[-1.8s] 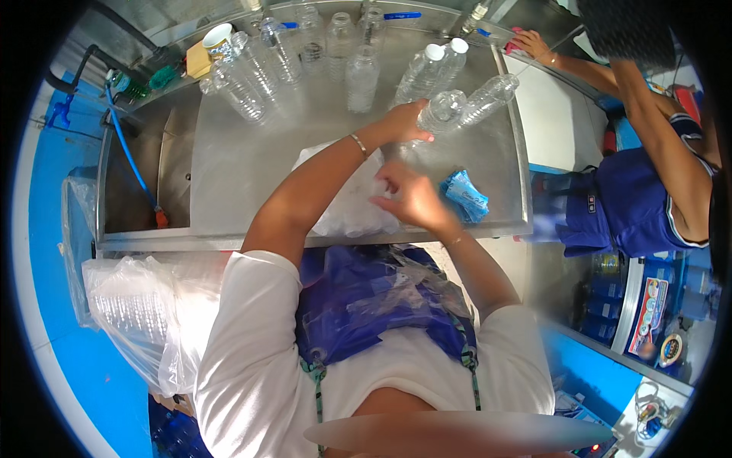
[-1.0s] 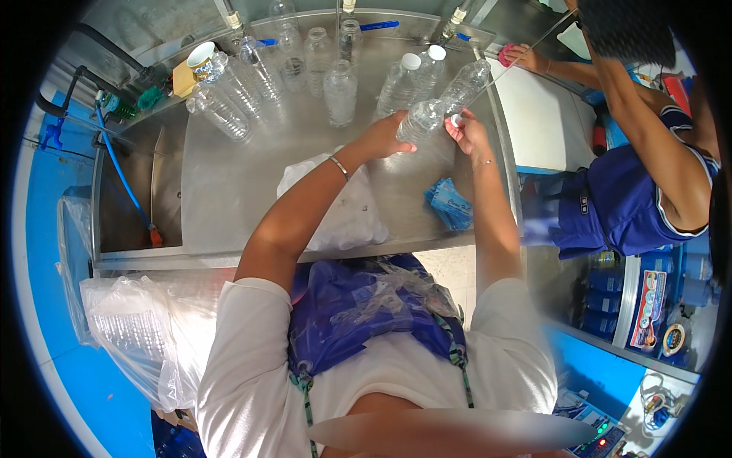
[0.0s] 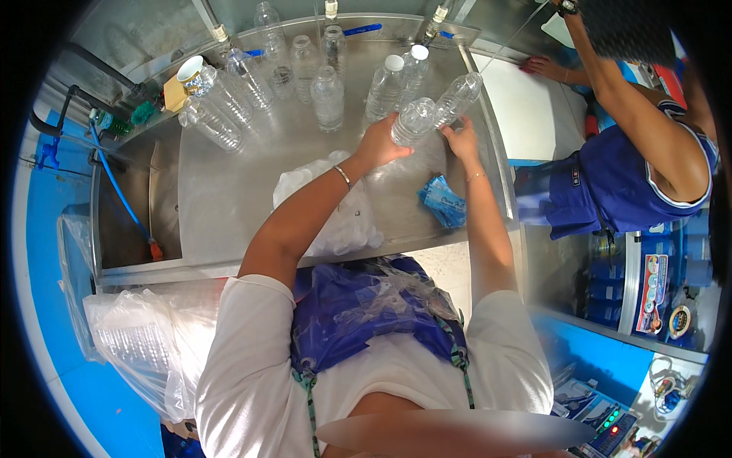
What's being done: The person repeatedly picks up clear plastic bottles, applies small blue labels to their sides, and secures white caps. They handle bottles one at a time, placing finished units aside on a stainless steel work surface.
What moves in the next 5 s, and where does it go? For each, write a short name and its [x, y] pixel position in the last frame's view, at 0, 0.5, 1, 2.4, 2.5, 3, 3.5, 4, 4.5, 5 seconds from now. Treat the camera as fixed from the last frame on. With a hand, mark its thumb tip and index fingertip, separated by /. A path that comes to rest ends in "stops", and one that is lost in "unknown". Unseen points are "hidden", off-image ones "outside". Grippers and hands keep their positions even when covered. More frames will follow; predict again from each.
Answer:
clear plastic bottle: [412, 123] [448, 133] [422, 147] [429, 136] [426, 133] [426, 133] [426, 133] [423, 130] [419, 131] [449, 143]
white bottle cap: [458, 110] [476, 102] [460, 107] [446, 118] [445, 118] [445, 118] [445, 118] [457, 117] [468, 117] [477, 117]
blue label sleeve: hidden hidden hidden [440, 190] [451, 185] [445, 173] [442, 153] [430, 121] [430, 126] [455, 138]
blue label sleeve: hidden hidden hidden hidden hidden [416, 152] [406, 136] [409, 131] [411, 126] [419, 131]
left hand: [413, 151]/[405, 119] [432, 168]/[421, 131] [422, 192]/[420, 163] [429, 162]/[419, 129] [421, 185]/[417, 160] [439, 162]/[434, 156] [444, 145]/[432, 140] [446, 143]/[426, 93] [440, 147]/[423, 97] [434, 148]/[421, 113]
right hand: [443, 127]/[462, 117] [475, 105]/[471, 93] [469, 115]/[460, 100] [447, 196]/[447, 183] [452, 185]/[456, 172] [450, 162]/[452, 163] [459, 140]/[458, 144] [449, 116]/[443, 101] [436, 129]/[434, 105] [465, 123]/[475, 113]

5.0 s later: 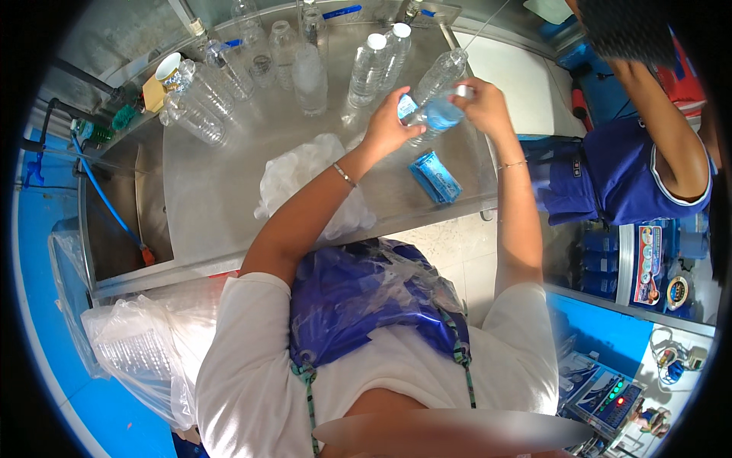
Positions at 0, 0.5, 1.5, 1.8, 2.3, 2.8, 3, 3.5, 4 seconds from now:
clear plastic bottle: [438, 116] [499, 93] stops
clear plastic bottle: [366, 71] [366, 71] [400, 81] [473, 121] [465, 124] stops
clear plastic bottle: [393, 56] [393, 56] [393, 56] [393, 56] [393, 56] [393, 56] [393, 45] [392, 53] [377, 57]
white bottle cap: [463, 92] [521, 96] stops
blue label sleeve: [443, 113] [459, 106] [497, 89] stops
blue label sleeve: [406, 106] [409, 104] [401, 83] [478, 118] stops
blue label sleeve: hidden hidden hidden hidden [430, 163] [416, 106] [427, 37] [397, 49] [390, 52]
left hand: [421, 125]/[406, 91] [408, 90]/[410, 88] [410, 105]/[390, 65] [404, 104]/[397, 76] [411, 131]/[414, 124] [420, 107]/[420, 104] [409, 59]/[382, 32] [406, 72]/[386, 42] [314, 99]/[289, 67]
right hand: [452, 99]/[461, 88] [463, 91]/[474, 83] [403, 68]/[409, 55] [486, 107]/[494, 99] [438, 173]/[438, 165] [420, 107]/[429, 103] [430, 47]/[435, 38] [364, 157]/[355, 157] [324, 201]/[316, 193]

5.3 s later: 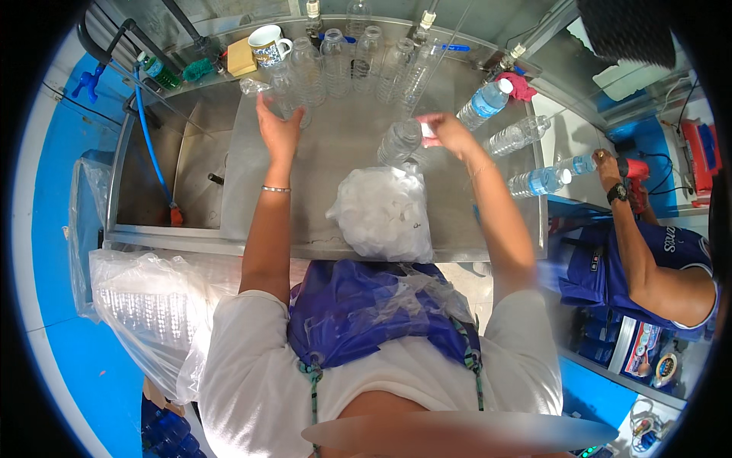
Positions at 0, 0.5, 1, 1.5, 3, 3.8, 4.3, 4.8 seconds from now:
clear plastic bottle: [399, 142] [399, 142] [400, 131] [339, 109] [404, 132] [425, 220] [444, 187] [460, 189]
clear plastic bottle: [282, 97] [410, 97] [427, 85] [409, 108] hidden [412, 105] stops
white bottle cap: [428, 129] [420, 124] [411, 118] [346, 91] [433, 92] [495, 153] hidden hidden
left hand: [297, 106]/[269, 95] [395, 116]/[399, 91] [399, 159]/[397, 118] [354, 134]/[328, 101] [399, 181]/[405, 151] [417, 228]/[448, 224] [421, 230]/[434, 199] [438, 227]/[440, 198]
right hand: [426, 121]/[414, 113] [406, 136]/[399, 114] [414, 92]/[436, 67] [412, 89]/[432, 76] [446, 94]/[427, 81] [492, 137]/[477, 136] [476, 139]/[476, 146] [493, 146]/[490, 155]

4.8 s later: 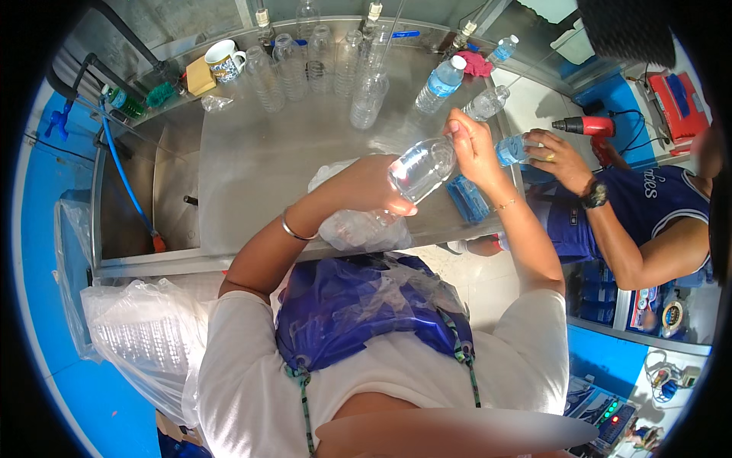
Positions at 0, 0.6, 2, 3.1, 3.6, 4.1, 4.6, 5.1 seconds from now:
clear plastic bottle: [421, 171] [440, 123] [446, 126] [506, 114] [534, 110] stops
clear plastic bottle: [264, 79] [264, 79] [264, 79] [264, 79] [264, 79] [265, 74] [327, 108] [415, 108]
blue label sleeve: hidden [467, 190] [446, 126] [511, 110] [541, 106] stops
left hand: [409, 213]/[407, 185] [446, 152]/[425, 121] [456, 147]/[445, 105] [420, 158]/[426, 140] [301, 91]/[292, 76] [281, 86]/[246, 71] [339, 132]/[319, 100] [417, 131]/[406, 97]
right hand: [451, 124]/[451, 134] [472, 195]/[473, 185] [455, 126]/[454, 111] [524, 98]/[534, 93] [376, 198]/[369, 194] [363, 221]/[362, 208] [369, 212]/[369, 203] [380, 207]/[375, 197]

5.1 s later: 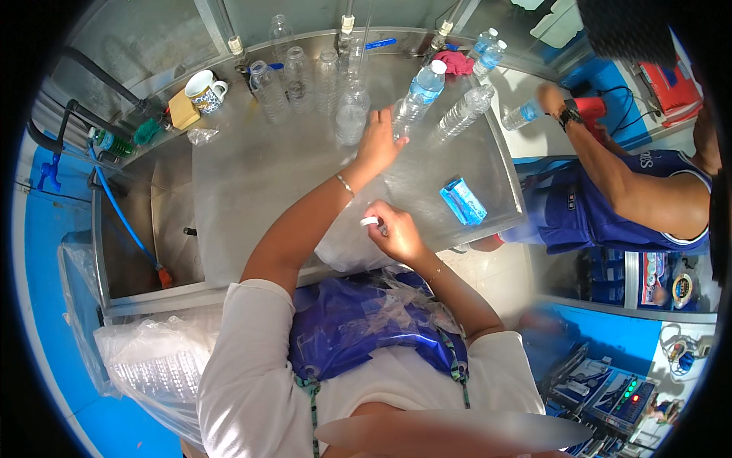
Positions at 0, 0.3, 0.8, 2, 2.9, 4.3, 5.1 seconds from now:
white bottle cap: [369, 221] [396, 208] [387, 215] [455, 171] hidden hidden [480, 108]
left hand: [404, 141]/[389, 108] [407, 132]/[382, 102] [338, 195]/[328, 172] [469, 128]/[452, 92] [464, 131]/[449, 107] [460, 134]/[446, 107] [456, 150]/[442, 121]
right hand: [375, 224]/[369, 215] [395, 210]/[383, 204] [387, 215]/[377, 211] [452, 169]/[447, 161] [466, 113]/[461, 108] [459, 102]/[452, 99] [475, 112]/[477, 97]

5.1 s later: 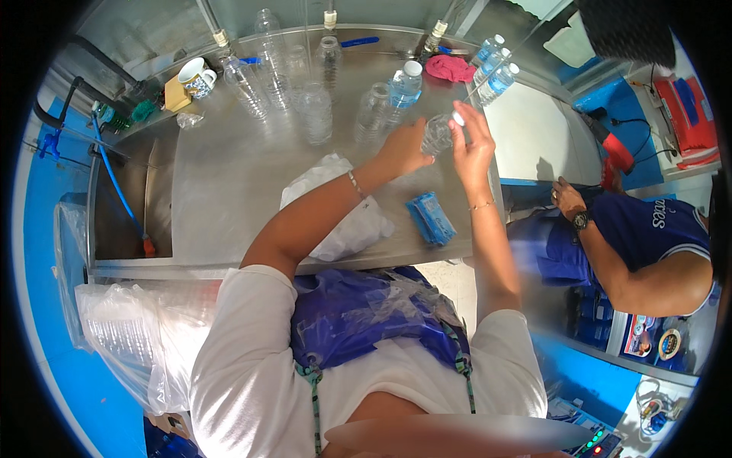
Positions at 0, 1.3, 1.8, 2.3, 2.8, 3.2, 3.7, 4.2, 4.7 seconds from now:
clear plastic bottle: [437, 135] [406, 152] [336, 205] [342, 184] [313, 147] [250, 113] [249, 112] [252, 122] [252, 122]
clear plastic bottle: [372, 113] [372, 113] [372, 113] [372, 113] [406, 111] [459, 107] [452, 102] [431, 135] [452, 120]
white bottle cap: [459, 118] [424, 109] [377, 128] [347, 118] [324, 112] [243, 94] [241, 95] stops
left hand: [432, 161]/[421, 129] [407, 197]/[405, 160] [355, 219]/[363, 190] [341, 233]/[349, 194] [323, 186]/[296, 148] [278, 124]/[244, 116] [279, 130]/[245, 117] [336, 127]/[302, 96] [329, 127]/[301, 97]
right hand: [452, 121]/[456, 104] [444, 112]/[432, 95] [388, 116]/[379, 110] [374, 127]/[373, 133] [404, 102]/[434, 83] [458, 103]/[479, 86] [457, 91]/[482, 81] [462, 117]/[451, 121] [450, 109]/[487, 99]

